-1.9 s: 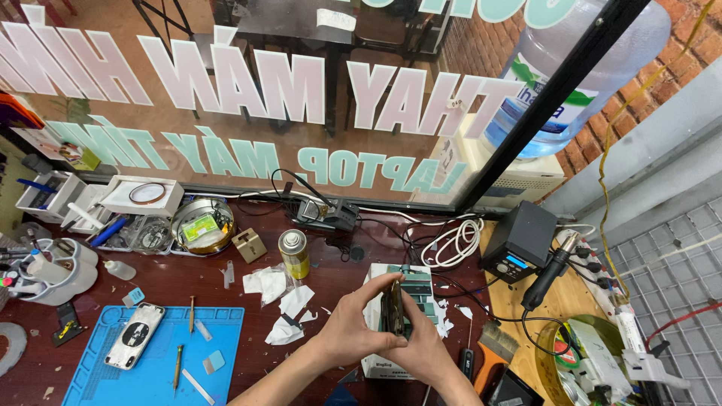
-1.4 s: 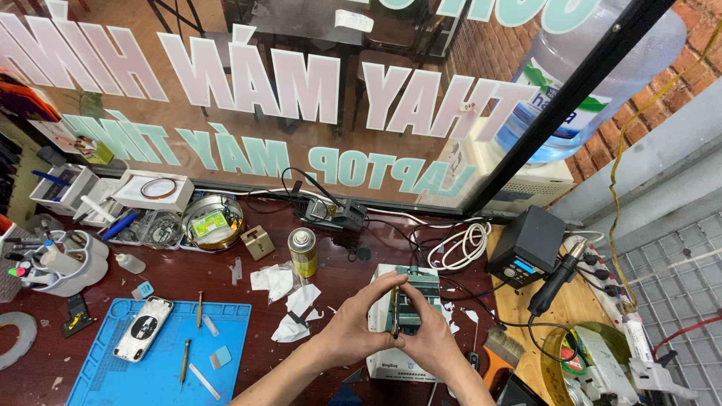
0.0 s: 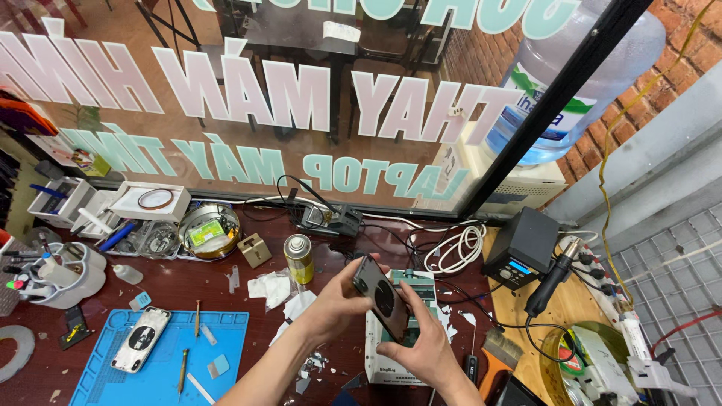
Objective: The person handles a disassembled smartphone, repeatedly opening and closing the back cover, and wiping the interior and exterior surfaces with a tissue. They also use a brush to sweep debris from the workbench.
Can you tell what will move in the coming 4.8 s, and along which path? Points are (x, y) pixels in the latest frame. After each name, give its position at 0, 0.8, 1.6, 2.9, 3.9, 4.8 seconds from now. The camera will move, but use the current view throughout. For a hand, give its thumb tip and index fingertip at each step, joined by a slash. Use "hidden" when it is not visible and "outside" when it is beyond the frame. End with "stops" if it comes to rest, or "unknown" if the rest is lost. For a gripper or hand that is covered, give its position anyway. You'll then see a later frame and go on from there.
smartphone with exposed back and black charging coil: (382, 298) (400, 288) (397, 297) (397, 300) (398, 293) (386, 303)
left hand: (371, 303)/(379, 255) (376, 280)/(382, 262) (389, 305)/(394, 290) (390, 308)/(391, 291) (379, 293)/(377, 285) (368, 286)/(396, 293)
right hand: (374, 348)/(404, 281) (409, 304)/(400, 297) (403, 310)/(405, 300) (406, 308)/(403, 302) (409, 310)/(413, 297) (410, 306)/(412, 292)

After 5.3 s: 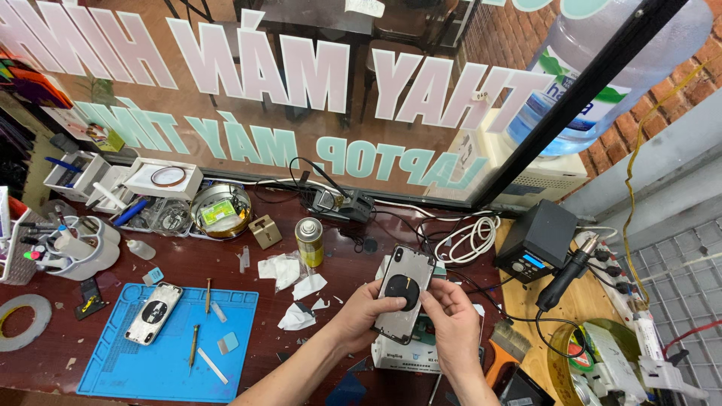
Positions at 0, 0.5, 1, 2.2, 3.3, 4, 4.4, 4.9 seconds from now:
smartphone with exposed back and black charging coil: (402, 294) (402, 295) (402, 297) (404, 304) (407, 305) (411, 305) (417, 301) (418, 294)
left hand: (402, 302)/(409, 291) (404, 304)/(410, 292) (403, 303)/(411, 294) (384, 273)/(392, 271) (386, 273)/(390, 274) (387, 279)/(393, 274) (390, 271)/(390, 259) (395, 283)/(393, 267)
right hand: (425, 294)/(426, 281) (425, 295)/(427, 278) (425, 297)/(426, 281) (424, 300)/(424, 286) (424, 302)/(426, 286) (429, 298)/(428, 286) (434, 291)/(430, 277) (424, 277)/(426, 268)

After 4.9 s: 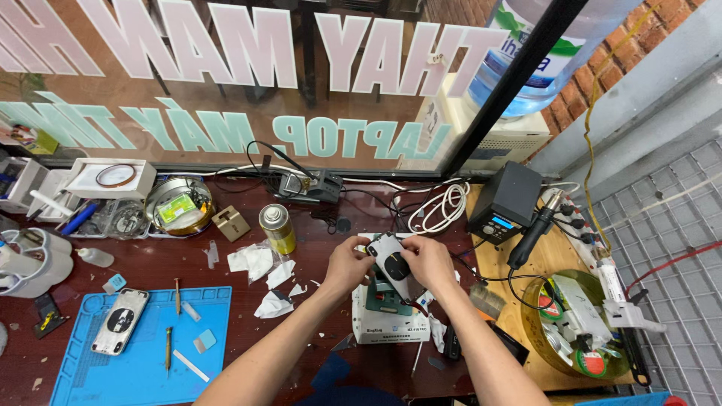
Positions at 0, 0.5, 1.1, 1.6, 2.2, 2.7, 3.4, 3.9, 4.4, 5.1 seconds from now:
thin metal scraping knife: (416, 359) (416, 359) (416, 359) (429, 363) (435, 300) (413, 299) (404, 289) (397, 285) (392, 279) (390, 279)
left hand: (372, 259)/(369, 244) (370, 266)/(363, 245) (390, 288)/(360, 243) (391, 289)/(362, 244) (402, 313)/(366, 245) (406, 303)/(361, 244) (404, 300)/(358, 246) (404, 299)/(360, 247) stops
right hand: (399, 250)/(401, 241) (430, 314)/(433, 312) (418, 333)/(416, 335) (417, 343)/(426, 330) (444, 314)/(442, 301) (423, 312)/(415, 295) (413, 298)/(404, 285) (409, 294)/(402, 283) (402, 287)/(395, 277) (403, 286)/(396, 276)

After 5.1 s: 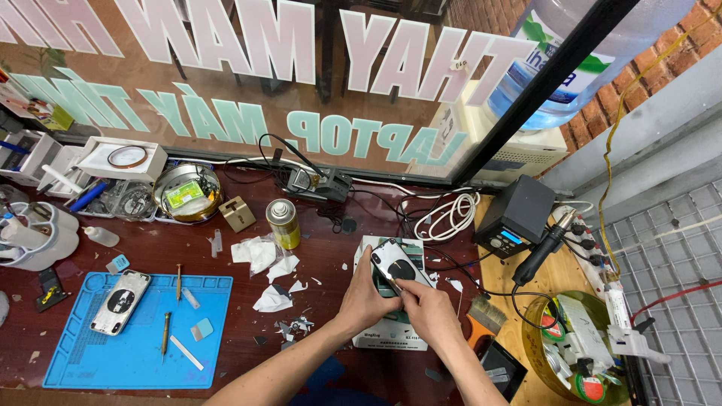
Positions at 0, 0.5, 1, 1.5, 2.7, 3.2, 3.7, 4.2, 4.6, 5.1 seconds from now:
smartphone with exposed back and black charging coil: (400, 272) (402, 274) (400, 275) (401, 273) (388, 274) (388, 283) (373, 283) (376, 286) (378, 291) (377, 292)
thin metal scraping knife: (393, 285) (447, 303) hidden hidden hidden hidden hidden hidden hidden hidden
left hand: (402, 301)/(364, 245) (405, 304)/(363, 246) (402, 305)/(361, 245) (386, 282)/(355, 245) (390, 279)/(393, 276) (395, 288)/(399, 284) (368, 283)/(382, 281) (372, 281)/(388, 280) (377, 278)/(409, 274) (377, 279)/(411, 274)
right hand: (404, 292)/(398, 281) (442, 315)/(445, 300) (448, 298)/(453, 288) (403, 305)/(427, 270) (411, 307)/(410, 300) (408, 288)/(406, 276) (378, 313)/(390, 288) (379, 321)/(389, 287) (376, 321)/(379, 294) (392, 312)/(386, 286)

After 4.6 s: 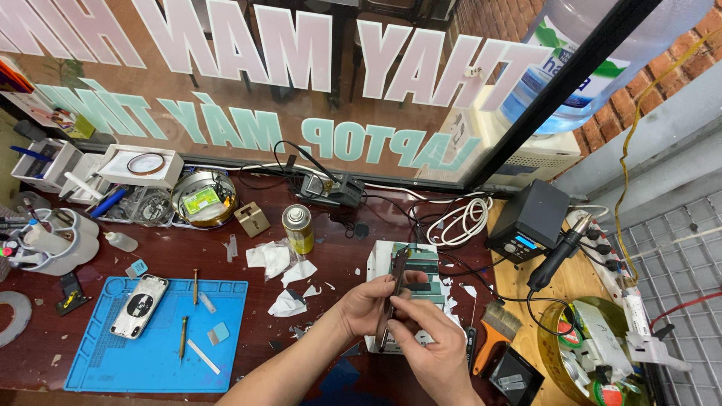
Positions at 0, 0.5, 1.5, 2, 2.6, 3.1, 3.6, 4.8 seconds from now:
smartphone with exposed back and black charging coil: (393, 297) (392, 297) (396, 290) (397, 288) (394, 280) (403, 290) stops
left hand: (391, 283)/(423, 280) (392, 285)/(425, 279) (400, 270)/(421, 273) (398, 272)/(406, 277) (391, 268)/(404, 272) (399, 298)/(404, 286) (400, 301)/(402, 287) (396, 298)/(403, 279)
right hand: (392, 327)/(394, 299) (407, 318)/(401, 291) (411, 327)/(409, 296) (431, 306)/(419, 288) (421, 308)/(422, 286) (424, 298)/(420, 288) (425, 296)/(421, 285) (416, 300)/(412, 292)

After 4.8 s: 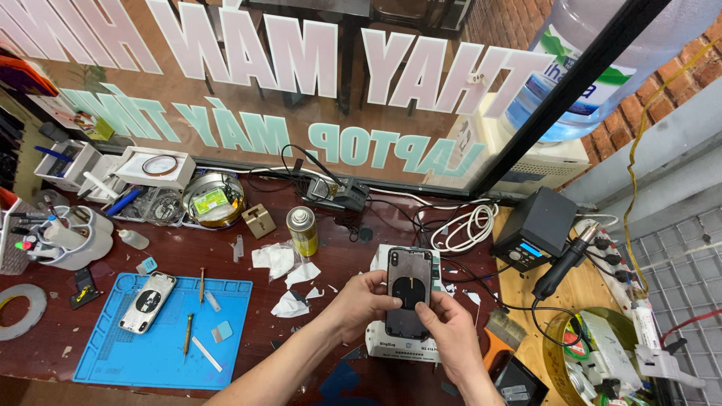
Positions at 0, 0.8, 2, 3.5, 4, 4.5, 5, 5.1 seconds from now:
left hand: (399, 302)/(406, 284) (397, 308)/(404, 284) (404, 303)/(410, 291) (393, 304)/(398, 283) (393, 304)/(399, 287) (394, 298)/(399, 286) (395, 286)/(400, 279) (403, 293)/(406, 282)
right hand: (419, 305)/(415, 297) (424, 303)/(423, 287) (428, 298)/(426, 282) (413, 304)/(416, 280) stops

